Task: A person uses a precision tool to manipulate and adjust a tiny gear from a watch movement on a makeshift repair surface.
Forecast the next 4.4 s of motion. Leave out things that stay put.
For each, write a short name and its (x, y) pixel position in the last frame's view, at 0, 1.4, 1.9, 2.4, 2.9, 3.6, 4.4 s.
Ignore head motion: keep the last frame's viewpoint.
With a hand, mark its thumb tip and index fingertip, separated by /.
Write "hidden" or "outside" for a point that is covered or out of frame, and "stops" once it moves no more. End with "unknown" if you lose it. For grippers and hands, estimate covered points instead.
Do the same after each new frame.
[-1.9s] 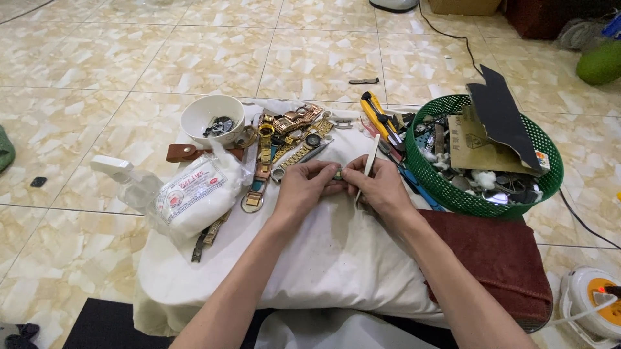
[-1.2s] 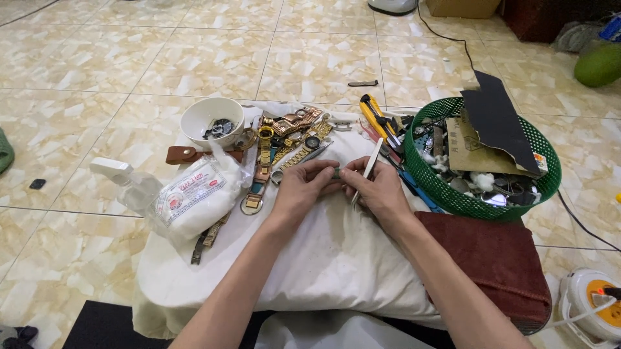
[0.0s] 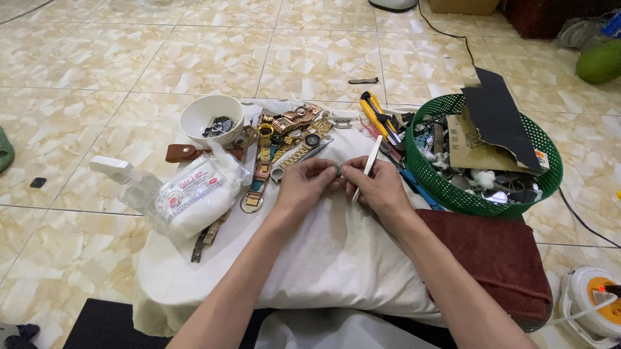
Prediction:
metal tweezers: (368, 168) (372, 168) (372, 167) (373, 168) (393, 159) (393, 164) (401, 161)
small green watch movement: (339, 170) (334, 170) (336, 168) (338, 168) (329, 161) (329, 163) (341, 169)
tiny silver gear-like plate: hidden hidden hidden hidden (354, 185) (354, 185) (357, 171)
left hand: (335, 172)/(338, 166) (331, 172)/(337, 164) (334, 174)/(338, 165) (343, 178)/(340, 168) (328, 166)/(327, 159) (329, 169)/(330, 158) (342, 177)/(344, 165)
right hand: (343, 173)/(342, 170) (338, 176)/(341, 169) (341, 176)/(342, 169) (343, 174)/(343, 166) (367, 164)/(370, 160) (372, 165)/(376, 169) (383, 156)/(385, 161)

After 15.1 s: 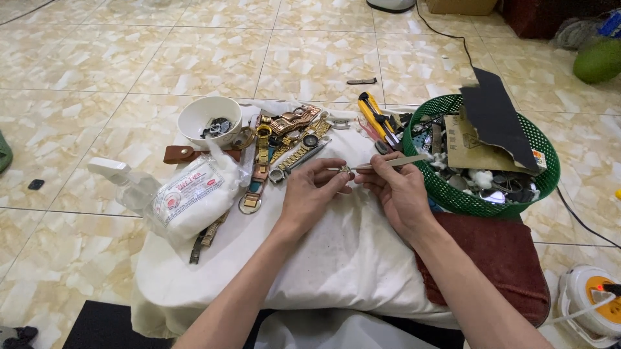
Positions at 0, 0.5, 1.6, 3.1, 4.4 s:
right hand: (376, 155)/(378, 162) (373, 153)/(376, 160) (377, 153)/(376, 159) (368, 159)/(366, 168) (369, 158)/(367, 165)

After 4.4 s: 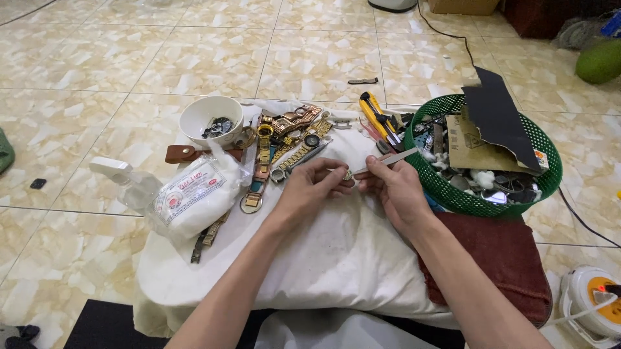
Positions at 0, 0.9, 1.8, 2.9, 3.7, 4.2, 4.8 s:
small green watch movement: (346, 175) (339, 166) (340, 168) (343, 168) (342, 168) (328, 160) (332, 161)
left hand: (342, 171)/(347, 166) (332, 164)/(339, 163) (333, 164)/(335, 164) (342, 174)/(341, 159) (339, 177)/(341, 163) (328, 169)/(326, 155) (333, 171)/(331, 156)

